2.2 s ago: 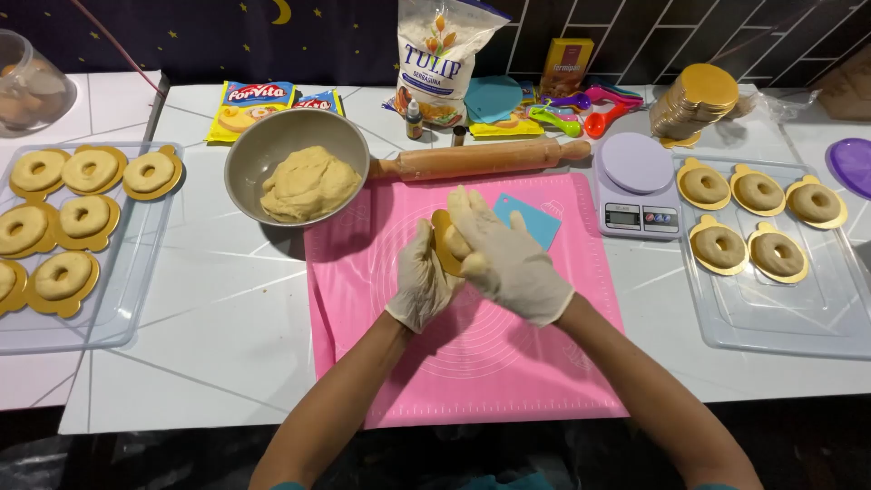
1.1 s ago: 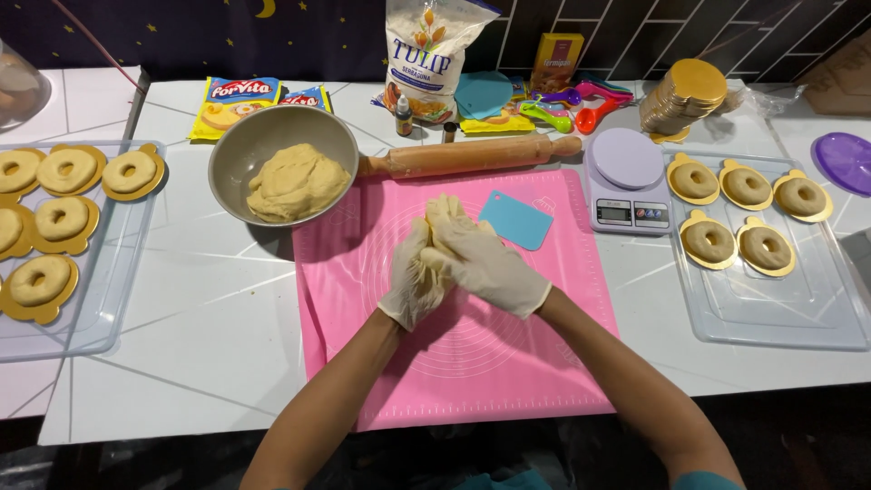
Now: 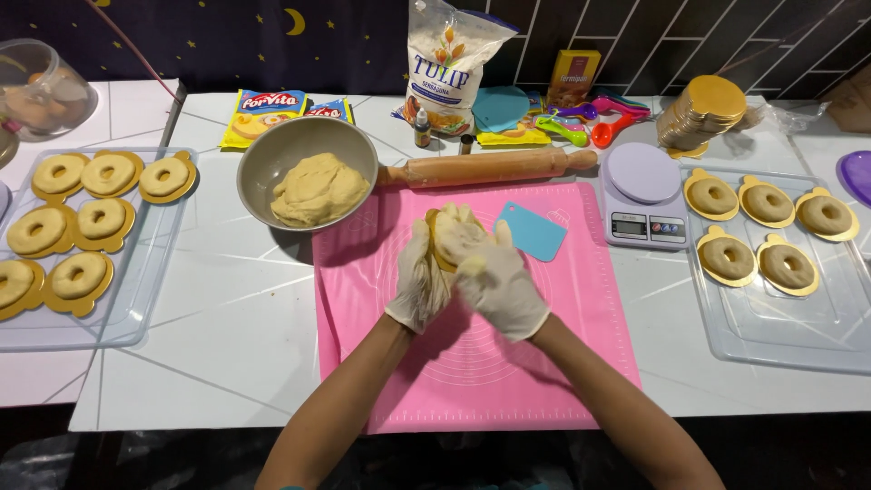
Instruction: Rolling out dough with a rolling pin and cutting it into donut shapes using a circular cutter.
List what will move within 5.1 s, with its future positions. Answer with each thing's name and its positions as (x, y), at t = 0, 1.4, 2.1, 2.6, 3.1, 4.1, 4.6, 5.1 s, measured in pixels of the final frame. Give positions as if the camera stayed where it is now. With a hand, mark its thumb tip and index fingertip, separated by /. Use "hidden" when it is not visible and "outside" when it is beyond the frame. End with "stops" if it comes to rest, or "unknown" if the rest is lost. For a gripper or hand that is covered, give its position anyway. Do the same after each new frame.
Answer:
dough round on gold cardboard base: (449, 240) (447, 244) (456, 244) (461, 253) (460, 249) (463, 239) (465, 239) (458, 244)
left hand: (422, 217)/(459, 208) (439, 227)/(466, 207) (420, 223)/(449, 212) (434, 225)/(462, 211) (429, 219)/(466, 208) stops
right hand: (463, 261)/(449, 222) (437, 271)/(438, 222) (468, 269)/(485, 240) (471, 229)/(458, 209) (460, 268)/(468, 229) (444, 278)/(431, 228) (440, 270)/(431, 224) (480, 231)/(474, 197)

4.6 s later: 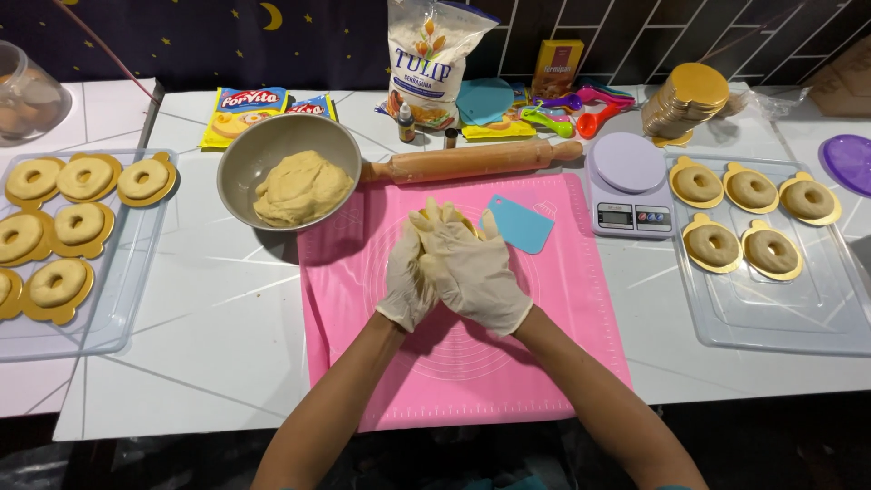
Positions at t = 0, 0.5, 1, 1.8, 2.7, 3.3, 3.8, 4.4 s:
dough round on gold cardboard base: (449, 234) (443, 240) (438, 235) (439, 236) (424, 230) (421, 228) (425, 230) (427, 234)
small metal circular cutter: (450, 137) (450, 137) (450, 137) (450, 137) (450, 137) (440, 184) (432, 219) (435, 230)
left hand: (413, 217)/(444, 201) (408, 216)/(436, 203) (402, 214)/(425, 201) (397, 212)/(427, 203) (383, 209)/(408, 200) (383, 206)/(410, 197) (388, 203)/(426, 192) (393, 211)/(421, 200)
right hand: (424, 266)/(415, 220) (465, 226)/(457, 191) (469, 241)/(459, 229) (433, 270)/(421, 234) (470, 139)/(468, 129) (442, 121)/(458, 122) (448, 227)/(450, 218) (446, 244)/(450, 229)

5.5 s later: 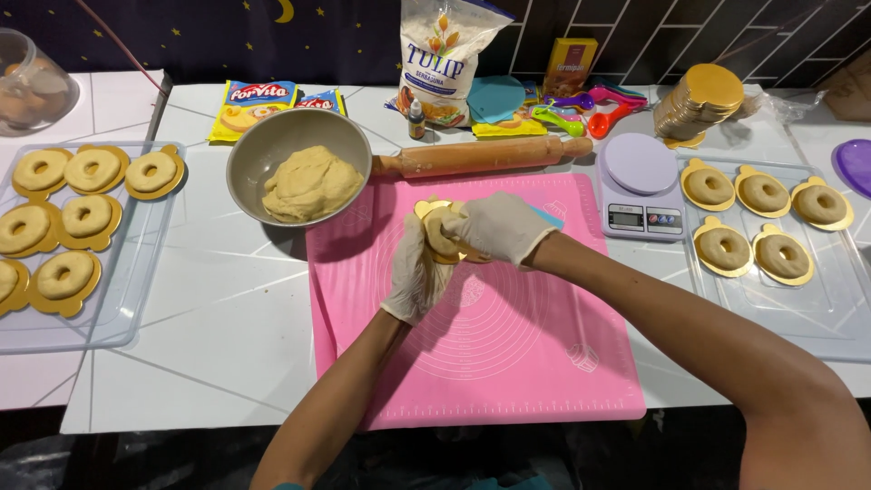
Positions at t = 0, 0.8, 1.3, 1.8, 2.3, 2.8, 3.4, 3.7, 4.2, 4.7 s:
dough round on gold cardboard base: (442, 231) (417, 215) (418, 215) (423, 217) (424, 211) (457, 213) (817, 224) outside (852, 264) (852, 264)
left hand: (417, 215)/(447, 199) (376, 204)/(397, 185) (377, 204)/(400, 187) (382, 204)/(403, 187) (380, 194)/(404, 174) (379, 199)/(416, 175) (349, 200)/(382, 174) (348, 194)/(378, 172) (347, 192)/(378, 170) (446, 217)/(445, 192)
right hand: (443, 230)/(466, 233) (485, 206)/(497, 201) (461, 235)/(487, 245) (462, 224)/(479, 235) (455, 202)/(458, 228) (493, 223)/(487, 227) (805, 281)/(813, 261) (828, 298)/(866, 298) outside (795, 199)/(796, 194)

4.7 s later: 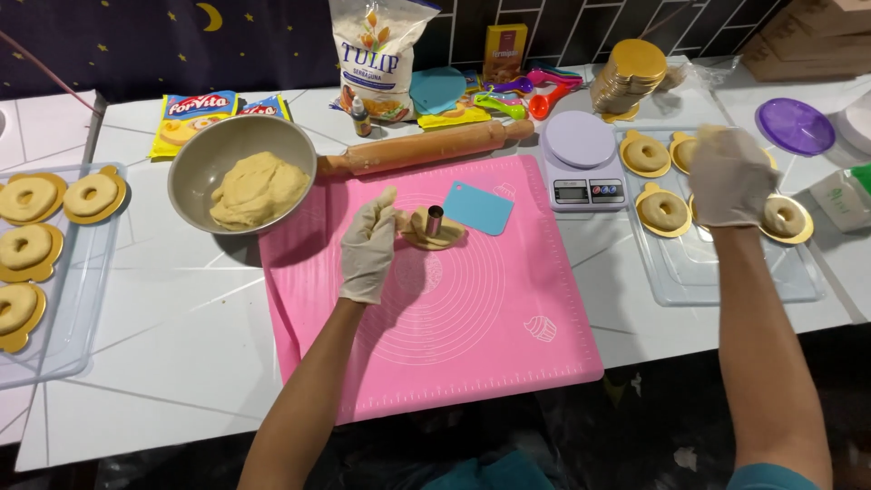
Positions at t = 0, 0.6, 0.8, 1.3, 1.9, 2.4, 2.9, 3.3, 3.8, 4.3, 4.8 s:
small metal circular cutter: (434, 220) (439, 228) (441, 231) (445, 237) (442, 232) (452, 184) (405, 132) (403, 132) (400, 133) (397, 133) (375, 126)
left hand: (390, 213)/(386, 189) (429, 233)/(444, 249) (427, 223)/(447, 227) (437, 227)/(447, 222) (445, 225)/(454, 227) (409, 205)/(431, 229) (351, 193)/(360, 198) (358, 194)/(361, 199) stops
right hand: (718, 162)/(718, 158) (419, 233)/(447, 234) (423, 262)/(447, 260) (419, 259)/(436, 256) (435, 232)/(444, 230) (465, 192)/(466, 189) (403, 123)/(421, 125) (381, 133)/(396, 128) (391, 131)/(409, 125) (381, 126)/(401, 122) (367, 137)/(395, 118)

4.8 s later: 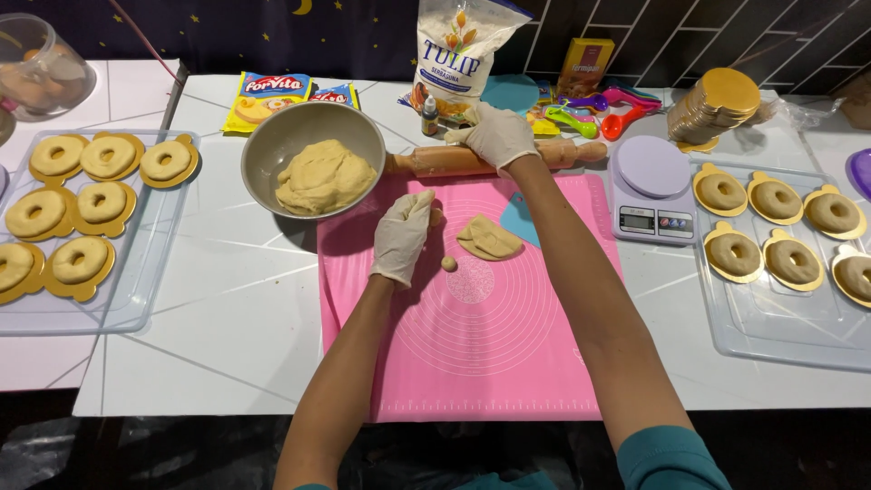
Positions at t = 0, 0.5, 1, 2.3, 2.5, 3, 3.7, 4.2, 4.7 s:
small metal circular cutter: (450, 125) (458, 130) (466, 135) stops
wooden rolling pin: (494, 159) (494, 159) (494, 159) (494, 159) (494, 159) (493, 157) (505, 183) (496, 215) (499, 237)
left hand: (431, 191)/(434, 201) (472, 220)/(462, 186) (496, 252)/(489, 248) (408, 180)/(401, 160) (408, 178)/(400, 163) (411, 175)/(403, 166) (416, 182)/(395, 158) (454, 196)/(425, 163) (448, 230)/(428, 213)
right hand: (443, 136)/(471, 120) (562, 114)/(483, 99) (532, 119)/(450, 118) (443, 265)/(457, 261) (460, 251)/(473, 245) (499, 154)/(508, 139) (505, 201)/(522, 166) (504, 223)/(502, 182) (507, 229)/(512, 194)

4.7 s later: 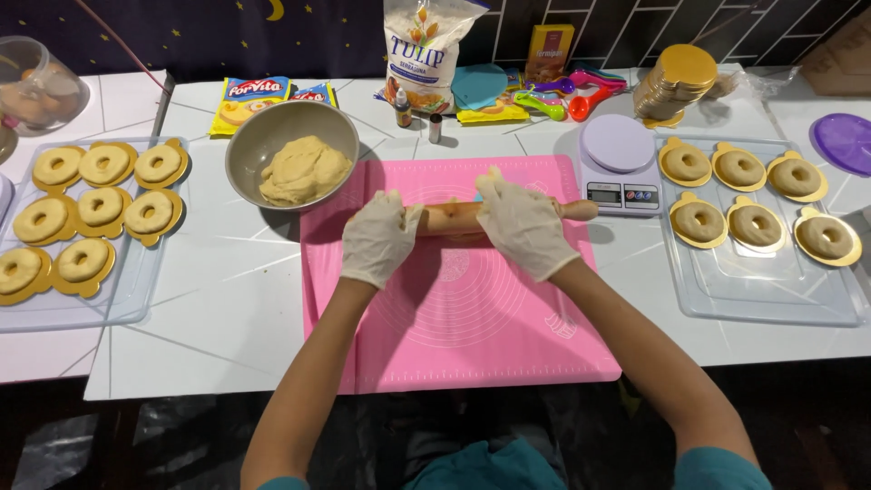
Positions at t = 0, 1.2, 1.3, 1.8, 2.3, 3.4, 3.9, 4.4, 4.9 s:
wooden rolling pin: (470, 218) (472, 211) (475, 227) (469, 196) (467, 205) (472, 197) (474, 206) (475, 244) (472, 201)
flat piece of dough: (464, 237) (461, 216) (461, 210) (464, 224) (463, 225) (467, 226) (467, 231) (463, 221) (467, 230)
left hand: (419, 214)/(401, 200) (439, 195)/(404, 161) (438, 232)/(405, 191) (435, 162)/(397, 136) (434, 194)/(396, 161) (449, 168)/(408, 145) (448, 183)/(413, 154) (453, 267)/(416, 229) (443, 168)/(403, 148)
right hand: (475, 209)/(479, 176) (477, 192)/(501, 156) (476, 223)/(499, 187) (471, 160)/(497, 131) (467, 180)/(487, 146) (480, 165)/(504, 132) (483, 183)/(515, 149) (490, 256)/(514, 216) (477, 169)/(500, 142)

